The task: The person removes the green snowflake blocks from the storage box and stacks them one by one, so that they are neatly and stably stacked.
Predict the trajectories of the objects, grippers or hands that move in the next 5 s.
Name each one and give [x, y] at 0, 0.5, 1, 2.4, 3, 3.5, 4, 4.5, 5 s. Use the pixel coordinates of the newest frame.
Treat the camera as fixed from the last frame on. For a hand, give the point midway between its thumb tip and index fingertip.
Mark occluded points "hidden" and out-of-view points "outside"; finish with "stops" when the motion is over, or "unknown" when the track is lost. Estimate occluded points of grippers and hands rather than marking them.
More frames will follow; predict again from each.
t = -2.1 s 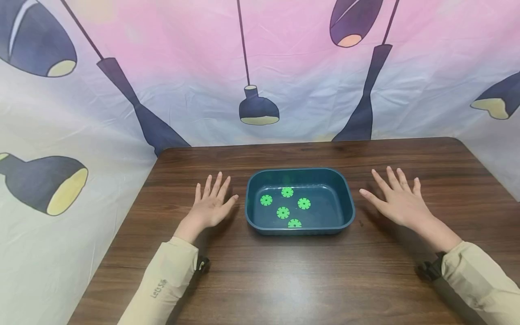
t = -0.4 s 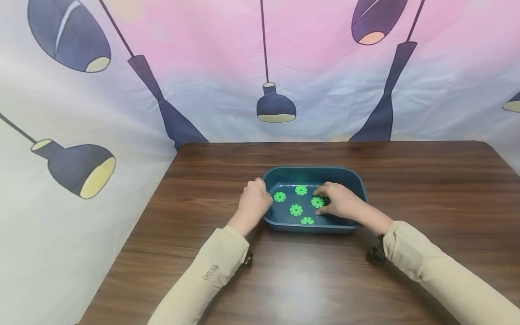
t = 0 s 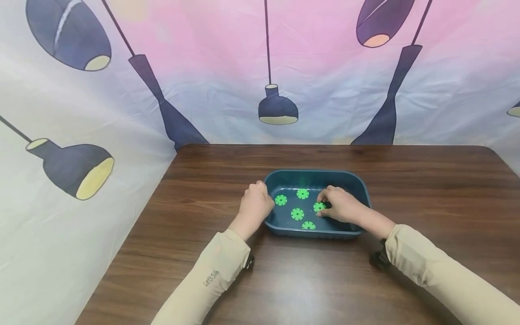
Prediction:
green snowflake block: [319, 208] [316, 204] [355, 191] [378, 210] stops
right hand: [311, 210] [308, 206] [347, 194] [371, 212] [359, 183] [304, 202] [287, 218] stops

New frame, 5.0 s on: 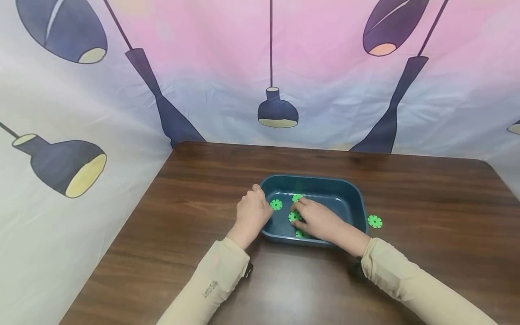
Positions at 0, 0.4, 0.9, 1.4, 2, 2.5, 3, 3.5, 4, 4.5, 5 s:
green snowflake block: [294, 217] [301, 209] [377, 202] [375, 214] [375, 221] stops
right hand: [284, 220] [293, 212] [367, 204] [368, 216] [360, 224] [359, 226] [367, 222] stops

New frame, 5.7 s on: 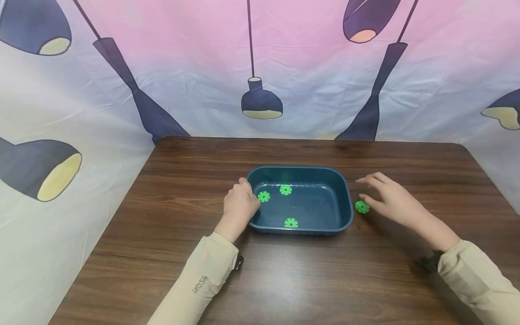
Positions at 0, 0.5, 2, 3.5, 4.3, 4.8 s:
green snowflake block: [292, 223] [292, 223] [291, 221] [367, 204] [363, 205] [363, 205]
right hand: [353, 191] [297, 210] [282, 227] [362, 206] [356, 208] [356, 207]

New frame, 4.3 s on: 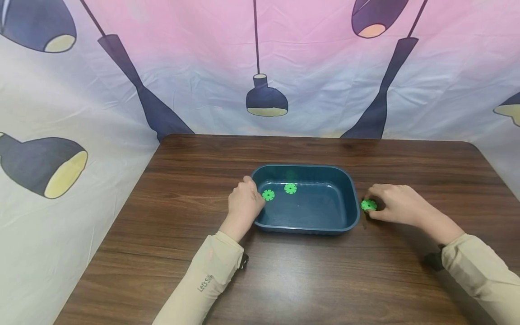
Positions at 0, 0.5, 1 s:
right hand: [362, 208] [362, 207] [344, 179]

